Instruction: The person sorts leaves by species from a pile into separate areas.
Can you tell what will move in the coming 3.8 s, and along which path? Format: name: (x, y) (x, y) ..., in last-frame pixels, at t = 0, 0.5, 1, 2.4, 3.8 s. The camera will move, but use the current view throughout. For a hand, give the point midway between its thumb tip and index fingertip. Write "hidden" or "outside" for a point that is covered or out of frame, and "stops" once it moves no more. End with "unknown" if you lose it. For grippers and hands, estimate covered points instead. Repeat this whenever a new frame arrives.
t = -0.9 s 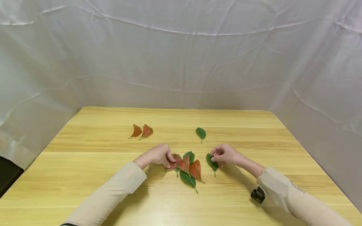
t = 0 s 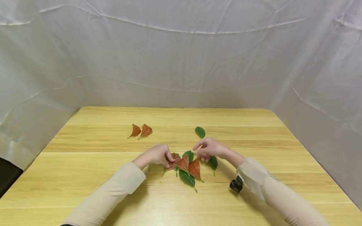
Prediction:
green leaf: (189, 156) (188, 156) (192, 155) (199, 139) (211, 132)
right hand: (195, 152) (193, 157) (195, 152) (202, 138) (213, 130)

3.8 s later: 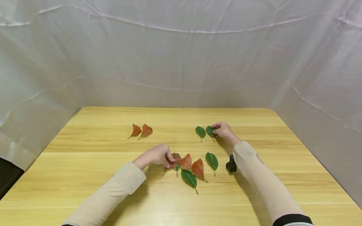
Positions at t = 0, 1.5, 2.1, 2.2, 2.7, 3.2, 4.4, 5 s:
red leaf: (174, 160) (174, 160) (174, 160) (174, 160) (172, 155) (168, 140) (158, 132) hidden
left hand: (173, 165) (173, 164) (173, 164) (173, 164) (172, 156) (168, 142) (159, 132) unknown
right hand: (213, 129) (213, 152) (213, 160) stops

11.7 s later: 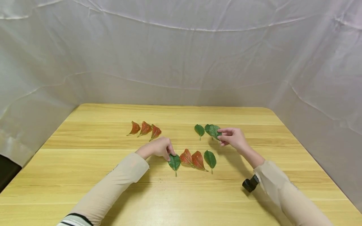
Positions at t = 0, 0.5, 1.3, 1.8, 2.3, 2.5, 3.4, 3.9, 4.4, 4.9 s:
green leaf: (214, 131) (221, 127) (221, 130) stops
left hand: (173, 159) (173, 159) (173, 159) (173, 159) (173, 159) (174, 159) (174, 158) (174, 157) (173, 155) (179, 149)
right hand: (219, 135) (224, 129) (225, 131) (226, 131) (223, 136) (221, 139) (212, 155) stops

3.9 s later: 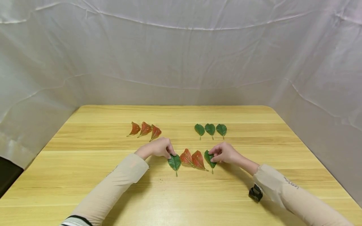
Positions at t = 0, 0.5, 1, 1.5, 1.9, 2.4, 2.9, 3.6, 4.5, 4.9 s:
red leaf: (197, 159) (197, 159) (197, 159) (197, 159) (197, 159) (197, 159) (199, 161) (201, 157) (201, 142) (193, 137)
left hand: (174, 157) (173, 155) (179, 149) (189, 144) (197, 147) (200, 152) (200, 156) (204, 152) (200, 140) (191, 137)

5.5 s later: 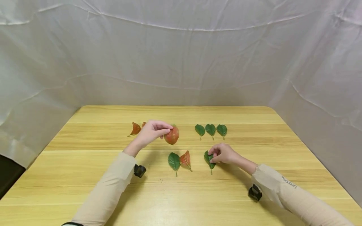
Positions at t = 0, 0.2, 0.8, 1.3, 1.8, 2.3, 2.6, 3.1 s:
red leaf: (171, 135) (164, 136) (143, 137) (133, 139) (127, 143) stops
left hand: (173, 130) (165, 130) (146, 131) (135, 133) (129, 136) stops

